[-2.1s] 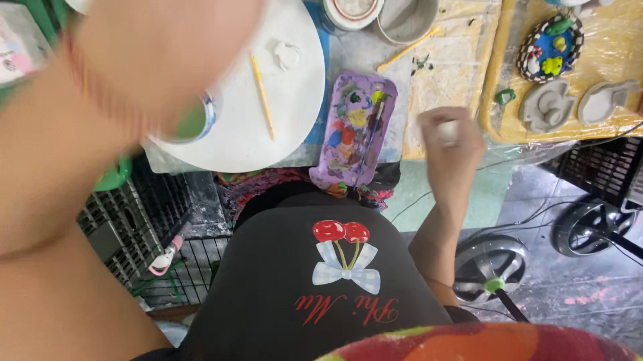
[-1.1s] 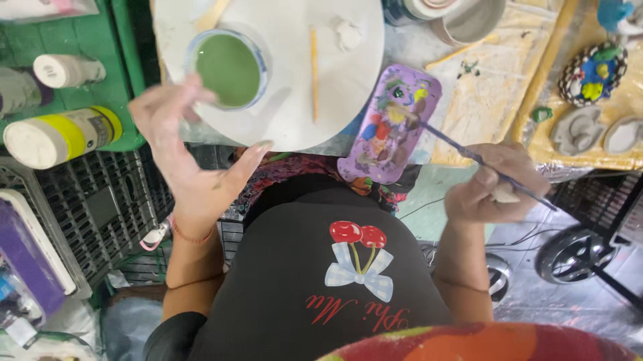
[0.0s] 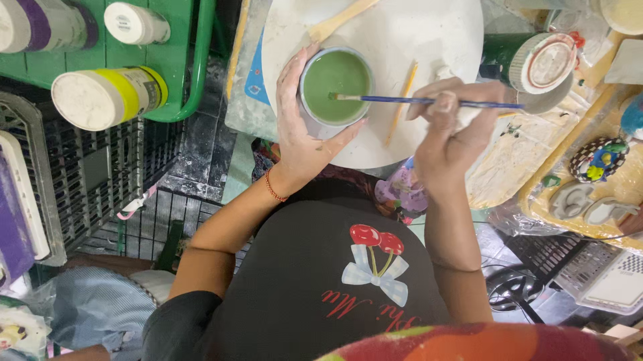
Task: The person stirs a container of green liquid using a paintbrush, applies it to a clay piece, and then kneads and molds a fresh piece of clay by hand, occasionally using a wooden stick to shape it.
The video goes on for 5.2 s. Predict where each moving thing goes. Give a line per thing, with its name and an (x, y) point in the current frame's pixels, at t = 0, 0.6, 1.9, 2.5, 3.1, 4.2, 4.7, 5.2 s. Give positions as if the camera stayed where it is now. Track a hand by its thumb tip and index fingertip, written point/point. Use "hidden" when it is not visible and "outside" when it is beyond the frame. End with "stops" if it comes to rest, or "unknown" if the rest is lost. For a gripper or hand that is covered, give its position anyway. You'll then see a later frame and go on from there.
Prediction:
blue-and-white cup of green liquid: (337, 86) (339, 88) (386, 99) stops
blue paintbrush with orange bristles: (427, 100) (372, 127) (426, 131) (427, 125) (444, 141) (417, 143) (450, 141) (440, 148)
crumpled white tissue: (464, 113) (387, 144) (439, 153) (461, 157) (458, 159) (432, 166) (462, 176) (450, 186)
left hand: (361, 120)/(299, 56) (365, 121)/(303, 59) (398, 135)/(361, 67) (400, 134)/(360, 63) (402, 136)/(363, 64) (399, 133)/(359, 64) (400, 134)/(364, 65) (401, 134)/(367, 65)
right hand: (439, 95)/(445, 98) (378, 121)/(380, 110) (433, 124)/(441, 125) (454, 127)/(464, 126) (434, 135)/(441, 132) (423, 142)/(431, 139) (450, 142)/(462, 135) (436, 150)/(445, 146)

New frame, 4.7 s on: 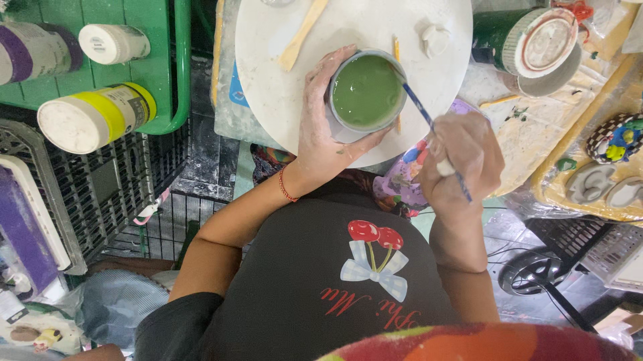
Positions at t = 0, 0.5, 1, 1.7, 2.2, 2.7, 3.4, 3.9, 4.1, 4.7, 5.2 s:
blue paintbrush with orange bristles: (433, 130) (426, 138) (412, 125) (452, 113) (423, 134) (429, 137) (366, 152) (355, 140) (352, 142) (354, 159) (355, 164)
crumpled white tissue: (445, 166) (435, 177) (422, 148) (464, 127) (434, 152) (444, 155) (381, 215) (467, 187) (492, 159) (402, 153) (502, 123)
left hand: (385, 126)/(336, 57) (386, 127)/(340, 57) (388, 127)/(339, 58) (384, 124)/(337, 57) (384, 122)/(338, 54) (384, 121)/(340, 52) (370, 163)/(375, 167) (357, 158)/(347, 165) (345, 162)/(336, 156) (340, 173)/(333, 164) (342, 175)/(337, 173)
right hand: (431, 131)/(442, 123) (420, 141)/(428, 136) (404, 126)/(412, 121) (476, 116)/(480, 114) (414, 128)/(419, 125) (420, 128)/(428, 125) (359, 190)/(372, 184) (443, 170)/(473, 163) (480, 152)/(498, 141) (395, 148)/(397, 135) (507, 131)/(496, 112)

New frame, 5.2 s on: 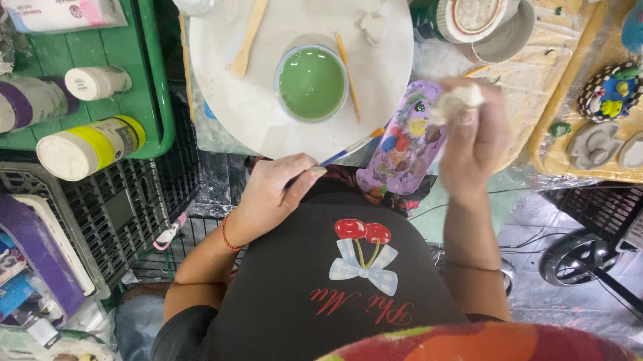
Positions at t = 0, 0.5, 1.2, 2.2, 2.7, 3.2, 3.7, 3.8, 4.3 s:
blue paintbrush with orange bristles: (330, 160) (353, 166) (358, 164) (404, 139) (376, 145) (396, 167) (399, 167) stops
crumpled white tissue: (460, 100) (403, 142) (491, 130) (413, 159) (406, 176) (452, 160) (460, 162) stops
left hand: (318, 172)/(313, 172) (342, 176)/(338, 171) (350, 175)/(355, 170) (408, 166)/(422, 137) (380, 173)/(379, 171) (382, 171)/(380, 201) (384, 174)/(379, 208) stops
right hand: (465, 107)/(454, 90) (395, 154)/(385, 137) (504, 143)/(473, 124) (417, 175)/(393, 149) (393, 178)/(394, 166) (432, 152)/(437, 144) (446, 150)/(444, 151) (448, 150)/(444, 150) (440, 152)/(439, 153)

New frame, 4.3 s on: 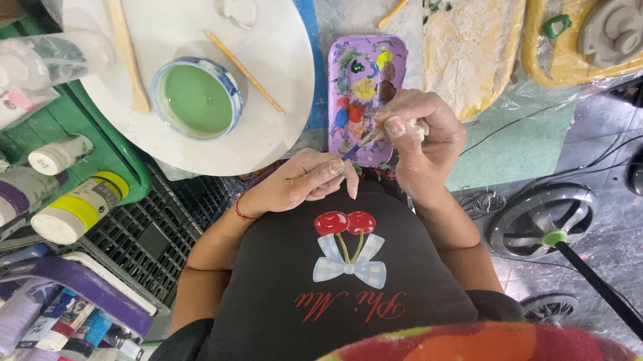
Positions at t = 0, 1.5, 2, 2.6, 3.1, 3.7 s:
blue paintbrush with orange bristles: (348, 153) hidden hidden outside hidden hidden
crumpled white tissue: (418, 129) hidden hidden hidden (309, 110) (335, 149)
thin blue-grip brush: hidden hidden hidden hidden (249, 147) (264, 158)
left hand: (337, 164)/(350, 197) (198, 126)/(262, 117) (206, 135)/(255, 124) (177, 136)/(131, 98) (253, 174)/(295, 128) (269, 182)/(311, 150)

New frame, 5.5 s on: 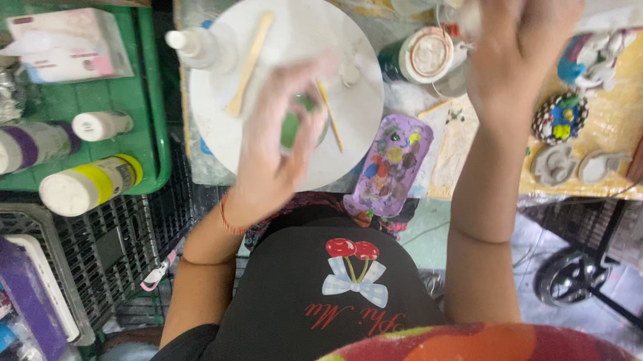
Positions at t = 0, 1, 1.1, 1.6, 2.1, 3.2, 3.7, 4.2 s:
crumpled white tissue: (470, 18) (433, 193) (433, 190) (444, 172) hidden (490, 180) (499, 131) hidden
purple paint palette tray: (392, 165) (404, 161) (401, 161) (401, 149) (405, 147) (397, 160) stops
yellow paintbrush: (434, 107) (434, 107) (434, 107) (434, 107) (463, 105) (443, 158) (457, 83) hidden
flat wooden spatula: (250, 63) (250, 63) (250, 63) (250, 63) (250, 63) (250, 63) (250, 63) (269, 80)
left hand: (327, 113)/(331, 76) (374, 203)/(406, 173) (374, 203)/(407, 175) (391, 208)/(415, 192) (396, 205)/(414, 193) (383, 188)/(395, 175) (270, 148)/(268, 134) (269, 131)/(257, 110)
right hand: (519, 9)/(494, 39) (420, 181)/(429, 181) (422, 176)/(429, 178) (432, 160)/(439, 161) (466, 116)/(478, 109) (464, 165)/(470, 164) (480, 100)/(488, 104) (395, 87)/(394, 81)

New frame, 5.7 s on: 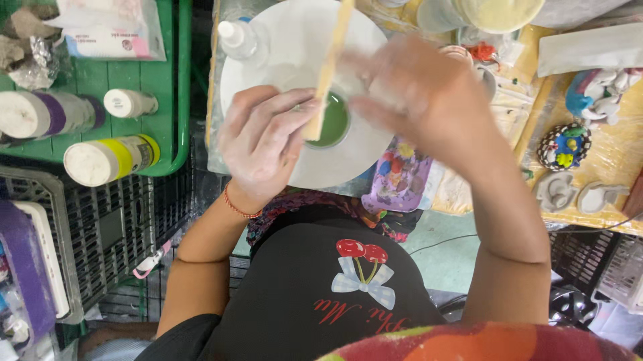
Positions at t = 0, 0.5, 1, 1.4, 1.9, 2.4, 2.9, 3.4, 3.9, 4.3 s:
blue-and-white cup of green liquid: (328, 120) (328, 120) (325, 113) (449, 147) (504, 112) (490, 115) (473, 117) (461, 126) (454, 126) (453, 126)
crumpled white tissue: hidden hidden hidden (481, 188) (472, 188) (486, 170) (500, 152) (515, 133) (510, 115) (482, 128)
left hand: (311, 112)/(311, 99) (342, 163)/(320, 68) (340, 141)/(315, 75) (441, 177)/(467, 112) (488, 135)/(517, 84) unknown

